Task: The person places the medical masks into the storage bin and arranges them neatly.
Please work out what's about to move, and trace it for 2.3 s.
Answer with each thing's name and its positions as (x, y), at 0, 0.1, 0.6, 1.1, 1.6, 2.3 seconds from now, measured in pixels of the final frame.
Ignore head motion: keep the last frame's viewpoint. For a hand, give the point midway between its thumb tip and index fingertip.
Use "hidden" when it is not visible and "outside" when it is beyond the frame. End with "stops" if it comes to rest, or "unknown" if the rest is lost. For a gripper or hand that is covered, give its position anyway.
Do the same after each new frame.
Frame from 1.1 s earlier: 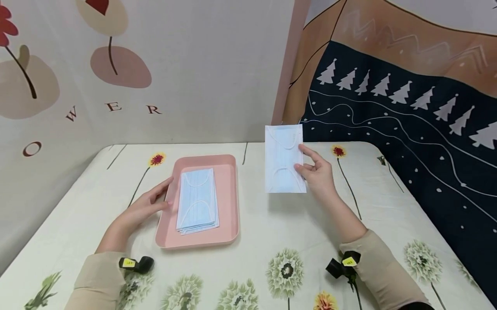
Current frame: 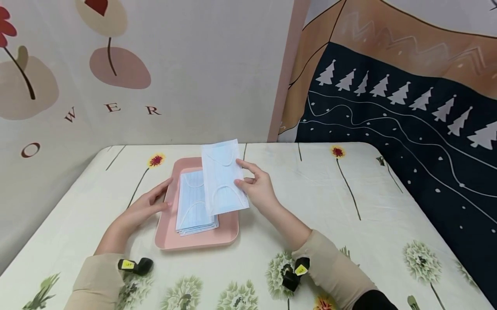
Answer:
light blue medical mask: (224, 177) (219, 179) (204, 184) (197, 190) (197, 195) (196, 198)
right hand: (228, 171) (223, 173) (206, 177) (200, 182) (199, 186) (199, 192)

